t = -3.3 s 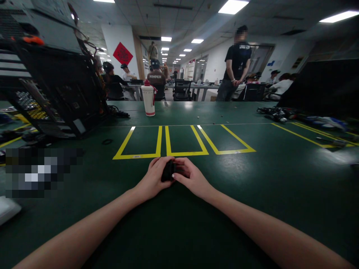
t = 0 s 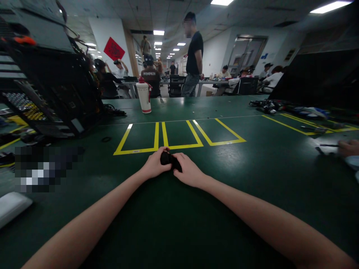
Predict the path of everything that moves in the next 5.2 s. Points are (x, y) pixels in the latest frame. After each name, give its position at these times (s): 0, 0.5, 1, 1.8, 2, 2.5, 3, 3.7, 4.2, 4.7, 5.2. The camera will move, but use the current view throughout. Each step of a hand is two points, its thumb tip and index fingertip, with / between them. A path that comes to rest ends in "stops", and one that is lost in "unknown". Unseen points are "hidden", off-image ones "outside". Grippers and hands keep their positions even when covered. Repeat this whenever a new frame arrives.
black computer mouse: (170, 161) (168, 197) outside outside outside (76, 247) (93, 203) (167, 153) stops
left hand: (171, 166)/(170, 150) (168, 209)/(172, 181) outside outside outside unknown
right hand: (174, 169)/(171, 157) (172, 205)/(168, 182) outside outside outside (210, 241)/(197, 216) (197, 174)/(190, 169) (171, 150)/(170, 146) (171, 152)/(169, 148) (172, 155)/(170, 150) (171, 157)/(169, 149)

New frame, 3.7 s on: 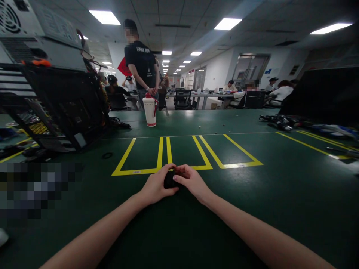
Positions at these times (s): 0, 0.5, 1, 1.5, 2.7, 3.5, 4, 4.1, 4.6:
right hand: (175, 176)/(175, 170) (176, 180)/(174, 173) (177, 184)/(174, 177) (176, 187)/(174, 176) (176, 187)/(174, 176) (176, 184)/(176, 177) (176, 185)/(175, 177) (176, 185)/(175, 177) (176, 188)/(175, 176)

